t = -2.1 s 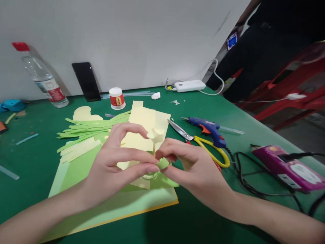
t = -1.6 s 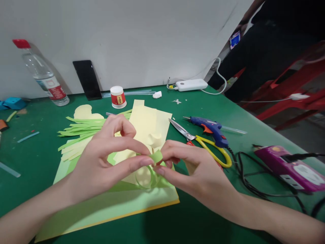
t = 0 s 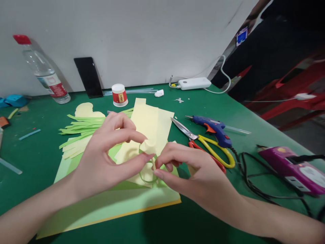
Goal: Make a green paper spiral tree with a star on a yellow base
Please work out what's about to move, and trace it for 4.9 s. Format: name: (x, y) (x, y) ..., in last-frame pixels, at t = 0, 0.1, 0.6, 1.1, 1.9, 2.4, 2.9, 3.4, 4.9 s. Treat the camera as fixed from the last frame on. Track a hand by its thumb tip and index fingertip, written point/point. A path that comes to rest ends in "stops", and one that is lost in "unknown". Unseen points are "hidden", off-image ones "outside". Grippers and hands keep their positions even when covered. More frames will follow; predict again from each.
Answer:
green paper spiral tree with yellow star stick: (150, 161) (150, 161) (151, 161) (150, 161) (150, 161) (149, 161) (149, 161) (149, 161) (145, 168)
left hand: (143, 147)/(149, 149) (142, 146)/(148, 148) (142, 148)/(146, 147) (141, 149)/(145, 150) (143, 151)/(148, 155) (147, 149)/(149, 152) (147, 149)/(148, 151) (146, 151)/(149, 153) (146, 141)/(141, 144)
right hand: (155, 169)/(157, 175) (156, 168)/(157, 175) (156, 167)/(157, 174) (157, 167)/(156, 174) (154, 169)/(156, 173) (155, 169)/(156, 174) (154, 168)/(156, 174) (152, 169)/(154, 174) (149, 178)/(151, 183)

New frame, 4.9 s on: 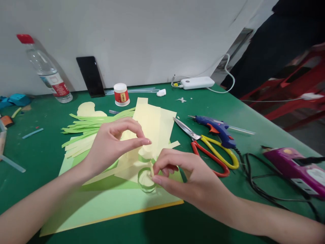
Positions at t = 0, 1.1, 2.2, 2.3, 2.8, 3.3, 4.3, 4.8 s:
green paper spiral tree with yellow star stick: (148, 168) (148, 173) (190, 145) (187, 148) (170, 177) (176, 170) (176, 179) (182, 182)
left hand: (149, 141)/(145, 144) (130, 118)/(128, 132) (145, 140)/(140, 143) (145, 140)/(141, 142) (155, 154)/(160, 160) (133, 123)/(126, 135) (150, 169)/(162, 177) (153, 150)/(160, 157)
right hand: (153, 178)/(154, 183) (151, 186)/(155, 189) (191, 154)/(194, 161) (190, 159)/(192, 165) (176, 181)/(175, 183) (183, 180)/(187, 190) (178, 183)/(175, 186) (184, 191)/(184, 198)

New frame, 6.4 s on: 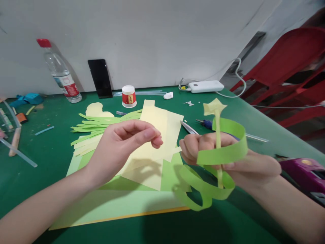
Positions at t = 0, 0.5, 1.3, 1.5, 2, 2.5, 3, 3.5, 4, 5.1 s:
green paper spiral tree with yellow star stick: (218, 156) (220, 152) (267, 79) (233, 90) (202, 108) (182, 123) (180, 119) (187, 118) (187, 118) (169, 138)
left hand: (155, 129)/(160, 140) (162, 145)/(163, 138) (184, 109)/(179, 109) (189, 92)/(188, 89) (181, 107)/(188, 106) (186, 127)/(189, 130) (184, 124)/(187, 125) (185, 128)/(188, 129) (187, 127)/(185, 128) (171, 142)/(170, 144)
right hand: (225, 167)/(221, 177) (223, 159)/(219, 172) (261, 91)/(258, 94) (233, 99)/(231, 98) (203, 118)/(199, 121) (191, 131)/(188, 129) (179, 139)/(177, 141) (181, 138)/(178, 145) (178, 143)/(180, 149) (227, 134)/(225, 136)

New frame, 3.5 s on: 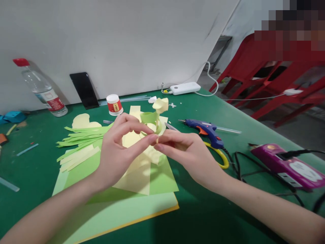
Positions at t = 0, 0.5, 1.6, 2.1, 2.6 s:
green paper spiral tree with yellow star stick: (156, 126) (156, 126) (148, 145) (147, 152) (149, 152)
blue hot glue gun: (205, 128) (205, 128) (205, 128) (198, 127) (170, 129)
left hand: (155, 136)/(155, 137) (156, 135)/(153, 136) (149, 149)/(149, 150) (149, 156)/(148, 159) (150, 160)/(151, 161)
right hand: (154, 145)/(154, 151) (152, 149)/(154, 155) (200, 134)/(200, 135) (209, 132)/(214, 136) (188, 152)/(201, 145)

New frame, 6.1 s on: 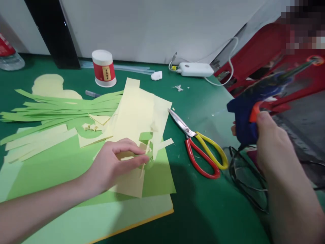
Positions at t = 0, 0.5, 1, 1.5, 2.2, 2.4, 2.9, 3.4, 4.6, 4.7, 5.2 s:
green paper spiral tree with yellow star stick: (149, 146) (155, 150) hidden hidden hidden hidden hidden hidden hidden hidden hidden
blue hot glue gun: (251, 108) (225, 116) (234, 121) stops
left hand: (151, 158)/(151, 163) (156, 162)/(154, 166) unknown
right hand: (260, 113)/(236, 128) (216, 117)/(221, 125) unknown

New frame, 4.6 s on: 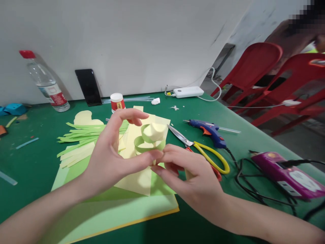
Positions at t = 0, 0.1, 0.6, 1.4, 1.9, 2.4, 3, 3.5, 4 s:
green paper spiral tree with yellow star stick: (153, 141) (152, 141) (147, 139) (149, 141) (152, 139) (162, 132) (167, 124) (176, 121) (161, 132)
left hand: (155, 149)/(150, 123) (155, 150)/(151, 131) (150, 144)/(146, 140) (148, 145)/(145, 148) (149, 144)/(148, 137) (139, 134)/(145, 127) (156, 146)/(161, 138) (153, 148)/(160, 153) (157, 145)/(162, 147)
right hand: (156, 163)/(155, 172) (156, 163)/(154, 171) (162, 157)/(160, 164) (164, 156)/(160, 164) (162, 155)/(158, 163) (164, 150)/(162, 157) (167, 138)/(162, 144) (169, 134)/(167, 142) (160, 148)/(155, 154)

